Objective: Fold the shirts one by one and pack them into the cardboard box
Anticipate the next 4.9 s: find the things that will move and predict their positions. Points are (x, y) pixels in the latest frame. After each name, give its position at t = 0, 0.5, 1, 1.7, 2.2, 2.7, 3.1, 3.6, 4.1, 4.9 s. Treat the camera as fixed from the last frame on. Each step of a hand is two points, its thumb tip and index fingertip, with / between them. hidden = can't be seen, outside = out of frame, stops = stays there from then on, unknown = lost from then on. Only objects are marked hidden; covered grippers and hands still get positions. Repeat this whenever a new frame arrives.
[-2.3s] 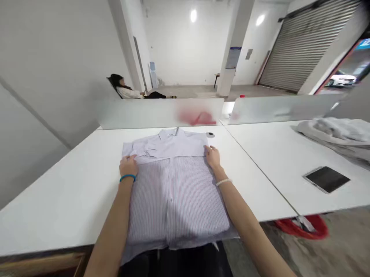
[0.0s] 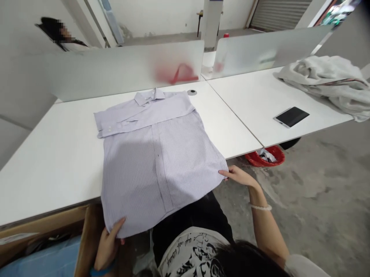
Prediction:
lavender striped shirt: (157, 160) (168, 189) (155, 149) (155, 136) (157, 148) (158, 147) (156, 146) (157, 147) (152, 145) (150, 146)
right hand: (220, 172)/(227, 180) (261, 195)/(256, 202) (221, 121)/(209, 123) (176, 116)/(176, 110) (188, 116)/(187, 111) (193, 111)/(194, 112) (181, 122)/(181, 117) (184, 134)/(184, 123) (189, 126)/(187, 119) (224, 153)/(218, 151)

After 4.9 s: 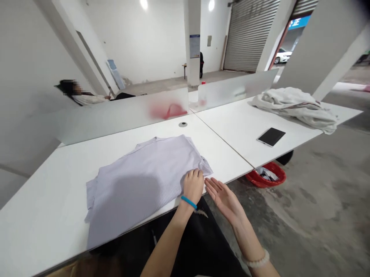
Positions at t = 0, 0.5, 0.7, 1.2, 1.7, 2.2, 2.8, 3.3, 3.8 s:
lavender striped shirt: (147, 181) (152, 184) (156, 183) (122, 192) (117, 200) (135, 212) (144, 207) stops
left hand: (203, 176)/(204, 173) (186, 177)/(188, 173) (136, 181)/(139, 175) (63, 242)/(77, 221) (88, 232)/(75, 227) (109, 257)/(102, 251) (128, 246)/(128, 242) (139, 187)/(131, 178) (120, 186)/(112, 184)
right hand: (217, 181)/(212, 179) (206, 168)/(200, 165) (202, 161)/(197, 157) (87, 235)/(86, 211) (141, 231)/(131, 206) (177, 228)/(158, 212) (144, 166)/(143, 158) (145, 165)/(144, 153) (154, 152)/(158, 147)

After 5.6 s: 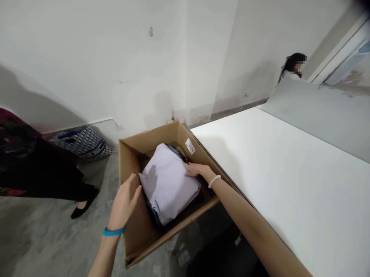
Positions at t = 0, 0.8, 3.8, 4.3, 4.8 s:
lavender striped shirt: hidden (170, 183) (168, 177) outside hidden
bundle of clothes with blue plaid shirt: (178, 154) (178, 154) (181, 153) (257, 142) hidden
left hand: (141, 186)/(136, 173) (138, 186)/(141, 183) unknown

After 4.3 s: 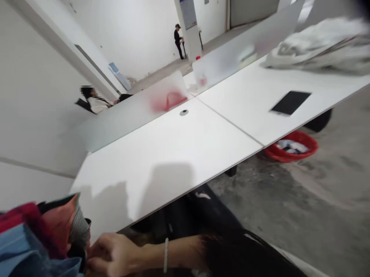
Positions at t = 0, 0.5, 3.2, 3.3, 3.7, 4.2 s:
lavender striped shirt: (137, 231) (218, 90) (240, 91) stops
bundle of clothes with blue plaid shirt: (38, 242) (236, 18) (228, 70) stops
black jacket with gold buttons: hidden (178, 138) (201, 101) (198, 100) (134, 108) (172, 147)
right hand: (88, 270)/(89, 260) (221, 158)/(224, 142) (208, 89)/(206, 91) (201, 83)/(199, 85) outside (191, 110)/(191, 103)

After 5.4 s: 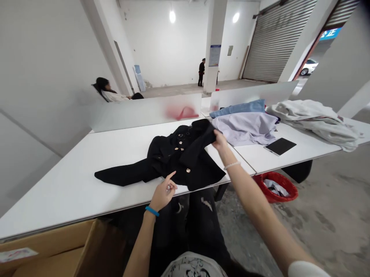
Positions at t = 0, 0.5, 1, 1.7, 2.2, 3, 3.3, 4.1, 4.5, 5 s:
black jacket with gold buttons: (180, 158) (183, 157) (174, 162) (165, 169) (168, 168) (171, 171) (168, 170) (179, 179) (177, 176) (177, 177)
left hand: (173, 187)/(176, 173) (163, 171)/(162, 170) (146, 191)/(143, 190) (116, 175)/(118, 164) (168, 219)/(174, 199) (149, 189)/(142, 180) (145, 194)/(141, 191) unknown
right hand: (214, 130)/(207, 130) (189, 180)/(187, 170) (178, 171)/(174, 167) (160, 140)/(157, 149) (156, 136)/(153, 134) (149, 144)/(156, 148) (147, 130)/(151, 128) (168, 137)/(168, 138) (168, 140)/(166, 134) (163, 146)/(162, 143)

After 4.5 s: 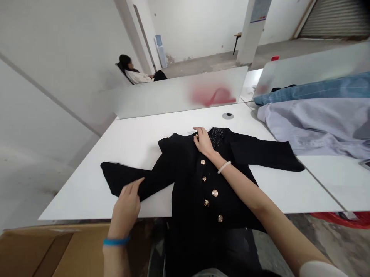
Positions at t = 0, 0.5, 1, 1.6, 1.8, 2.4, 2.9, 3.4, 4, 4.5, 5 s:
black jacket with gold buttons: (208, 189) (206, 186) (202, 180) (198, 179) (200, 180) (198, 180) (199, 174) (200, 176) (200, 176) (200, 177) (204, 179)
left hand: (138, 193)/(145, 182) (94, 176)/(95, 173) (142, 200)/(142, 196) (184, 184)/(186, 169) (200, 207)/(203, 184) (188, 143)/(190, 141) (192, 138)/(192, 138) (191, 137)/(191, 136) (189, 137)/(190, 135) (189, 137)/(190, 134) (187, 140)/(188, 137)
right hand: (196, 136)/(193, 128) (189, 142)/(187, 137) (201, 133)/(197, 136) (202, 136)/(197, 136) (202, 137)/(197, 136) (199, 135)/(199, 136) (198, 134)/(199, 135) (198, 134)/(199, 135) (206, 131)/(207, 129) (208, 132)/(207, 126) (223, 123)/(221, 114)

